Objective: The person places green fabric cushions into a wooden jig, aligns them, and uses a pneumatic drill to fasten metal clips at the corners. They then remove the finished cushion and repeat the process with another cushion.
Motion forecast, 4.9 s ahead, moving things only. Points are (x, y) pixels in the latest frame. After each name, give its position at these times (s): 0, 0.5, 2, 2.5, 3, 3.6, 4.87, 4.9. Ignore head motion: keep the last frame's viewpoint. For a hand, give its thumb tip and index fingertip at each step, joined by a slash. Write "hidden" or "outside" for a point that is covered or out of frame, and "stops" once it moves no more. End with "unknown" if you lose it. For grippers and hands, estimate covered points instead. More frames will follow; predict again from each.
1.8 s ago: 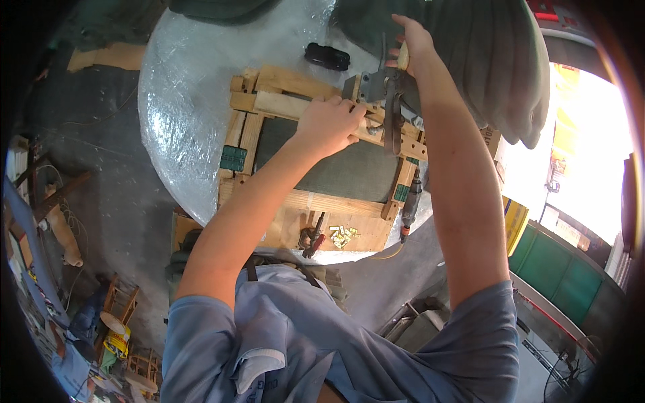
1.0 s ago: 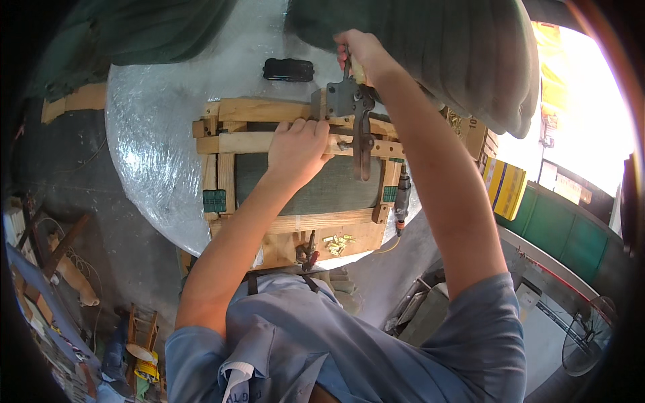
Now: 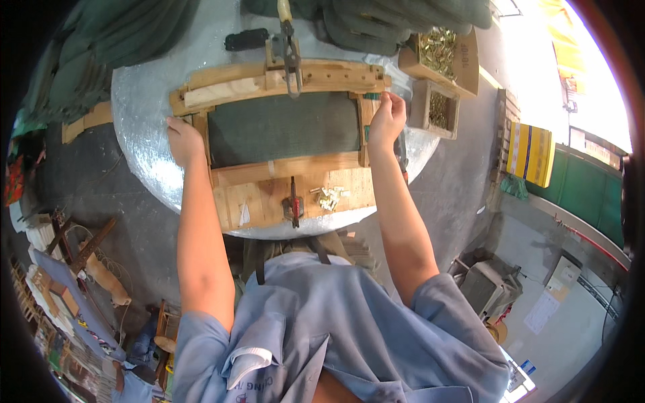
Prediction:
left hand: (170, 116)/(174, 126) (171, 127)/(173, 135) outside (453, 402)/(491, 380) outside/(477, 378) outside/(493, 372) (332, 174)/(327, 166) (332, 171)/(327, 164)
right hand: (385, 94)/(383, 94) (377, 101)/(378, 109) (329, 194)/(332, 182) (333, 192)/(336, 182) (340, 186)/(344, 183) (321, 183)/(327, 178) (355, 100)/(358, 94) (355, 98)/(359, 91)

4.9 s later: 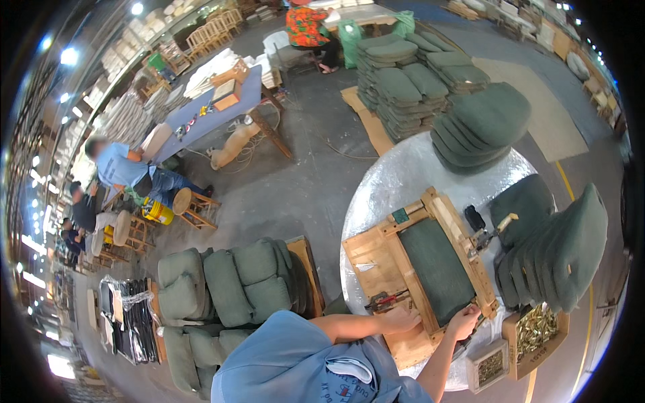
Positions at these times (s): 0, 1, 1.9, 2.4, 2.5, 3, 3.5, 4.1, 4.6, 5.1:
small brass metal clip: hidden hidden (439, 251) (421, 226) (422, 228) (416, 229) (415, 217) (413, 209) (411, 202) (413, 208)
left hand: (411, 321)/(415, 315) (413, 330)/(421, 323) (438, 255)/(437, 245) (421, 222)/(420, 222) (420, 223)/(422, 223) (417, 233)/(416, 228) (416, 219)/(410, 222) (411, 215)/(409, 213) (416, 207)/(410, 205) (414, 213)/(413, 210)

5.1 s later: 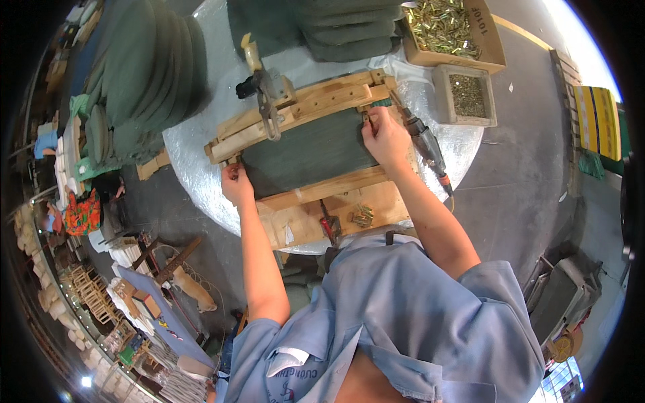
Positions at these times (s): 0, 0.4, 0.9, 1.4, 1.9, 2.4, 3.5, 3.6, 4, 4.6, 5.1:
gray pneumatic drill with orange collar: (427, 145) (427, 145) (435, 155) (428, 228) (456, 196) (504, 154) (515, 169) (511, 183) (481, 229) (456, 254) (464, 254)
small screw: hidden hidden hidden hidden hidden hidden hidden hidden hidden (340, 182) (350, 173)
left hand: (240, 166)/(236, 165) (235, 190)/(226, 190) (340, 206)/(337, 199) (411, 202)/(420, 208) (423, 165)/(443, 167) (317, 199)/(325, 198) (347, 159)/(357, 160) (366, 136)/(376, 140) (314, 140)/(328, 157) (294, 166)/(333, 145) (338, 174)/(349, 173)
right hand: (368, 125)/(373, 115) (402, 136)/(407, 123) (435, 169)/(430, 149) (432, 246)/(441, 219) (464, 197)/(462, 160) (502, 150)/(509, 140) (524, 176)/(525, 155) (521, 188)/(522, 161) (486, 228)/(489, 187) (453, 245)/(465, 208) (462, 245)/(473, 207)

